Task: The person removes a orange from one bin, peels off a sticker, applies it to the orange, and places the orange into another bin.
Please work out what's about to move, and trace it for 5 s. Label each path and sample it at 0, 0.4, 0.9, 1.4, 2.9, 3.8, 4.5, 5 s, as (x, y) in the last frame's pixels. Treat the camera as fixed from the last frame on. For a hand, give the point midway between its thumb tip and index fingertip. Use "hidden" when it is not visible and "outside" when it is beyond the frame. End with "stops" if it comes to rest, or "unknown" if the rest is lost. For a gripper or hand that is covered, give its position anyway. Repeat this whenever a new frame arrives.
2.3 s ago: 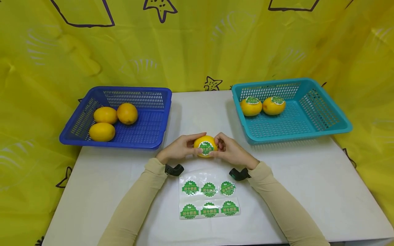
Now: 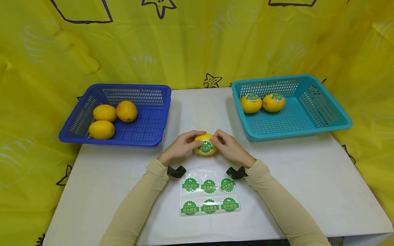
yellow orange with green sticker: (205, 144) (204, 144) (204, 144) (205, 144) (262, 111) (265, 121) (263, 122) (262, 126)
left hand: (207, 138) (209, 138) (208, 138) (208, 141) (264, 108) (272, 120) (271, 117) (266, 107)
right hand: (215, 142) (215, 144) (215, 145) (218, 146) (357, 116) (349, 119) stops

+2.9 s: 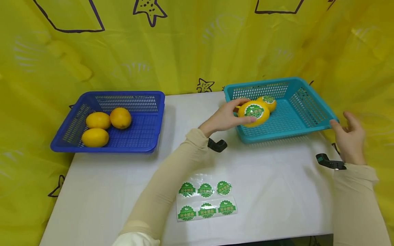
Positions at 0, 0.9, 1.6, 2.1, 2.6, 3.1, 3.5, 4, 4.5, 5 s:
yellow orange with green sticker: (254, 113) (257, 122) (256, 123) (255, 128) stops
left hand: (256, 110) (264, 121) (263, 119) (257, 109) (207, 118) (99, 127) (49, 138) (57, 138) (62, 138) (63, 139)
right hand: (342, 116) (336, 119) (337, 119) (336, 119) (342, 116) (250, 121) (171, 118) (117, 104) (123, 114) (118, 115)

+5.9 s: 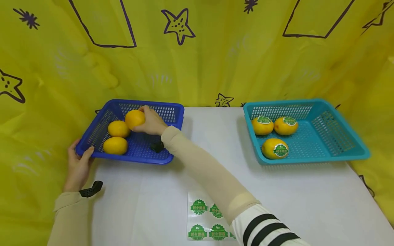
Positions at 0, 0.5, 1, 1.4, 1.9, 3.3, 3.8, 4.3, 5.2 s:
deep yellow orange: (135, 120) (157, 130) (201, 151) (209, 156) (211, 155) stops
round green sticker: (199, 207) (199, 207) (199, 207) (199, 207) (199, 207) (199, 207) (199, 207) (200, 206) (206, 188)
left hand: (88, 143) (87, 145) (87, 145) (88, 145) (86, 145) (124, 163) (177, 186) (192, 191) (193, 183)
right hand: (138, 119) (159, 129) (204, 149) (214, 154) (214, 154) (223, 160) (213, 190) (206, 202) (215, 185)

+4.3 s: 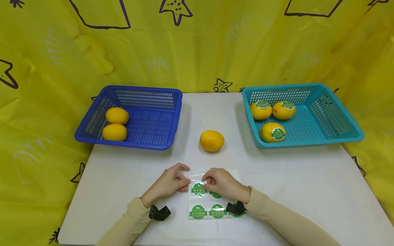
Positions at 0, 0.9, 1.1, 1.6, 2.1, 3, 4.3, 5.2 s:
round green sticker: (199, 190) (205, 174) (212, 157) (213, 148) (213, 141) stops
left hand: (192, 176) (192, 169) (203, 160) (207, 149) (209, 140) (207, 142) (212, 134) (209, 133)
right hand: (205, 186) (213, 171) (220, 156) (222, 145) (222, 139) (221, 139) (217, 134) (216, 134)

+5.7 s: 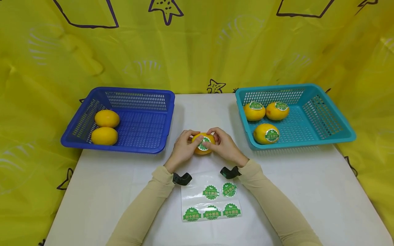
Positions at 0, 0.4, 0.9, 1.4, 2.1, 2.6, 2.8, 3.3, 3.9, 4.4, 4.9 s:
left hand: (204, 135) (203, 136) (204, 139) (204, 140) (204, 142) (205, 143) (206, 142) (207, 143) (206, 144) (206, 145) (204, 148)
right hand: (208, 139) (209, 141) (210, 140) (210, 140) (209, 143) (211, 140) (211, 139) (210, 139) (210, 139) (212, 141) (238, 141)

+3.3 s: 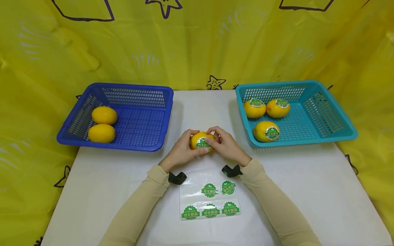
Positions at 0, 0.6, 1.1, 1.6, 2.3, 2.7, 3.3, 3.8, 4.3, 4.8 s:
deep yellow orange: (202, 143) (202, 143) (202, 144) (203, 144) (211, 139) (233, 128) (295, 104) (311, 113) (303, 123) (300, 115)
round green sticker: (203, 143) (203, 146) (204, 146) (204, 145) (211, 139) (233, 126) (296, 101) (316, 110) (311, 122) (308, 113)
left hand: (206, 141) (206, 142) (206, 143) (204, 146) (211, 141) (233, 128) (294, 105) (313, 115) (309, 125) (305, 116)
right hand: (209, 137) (209, 136) (211, 139) (238, 139) (326, 127) (354, 127) (353, 130) stops

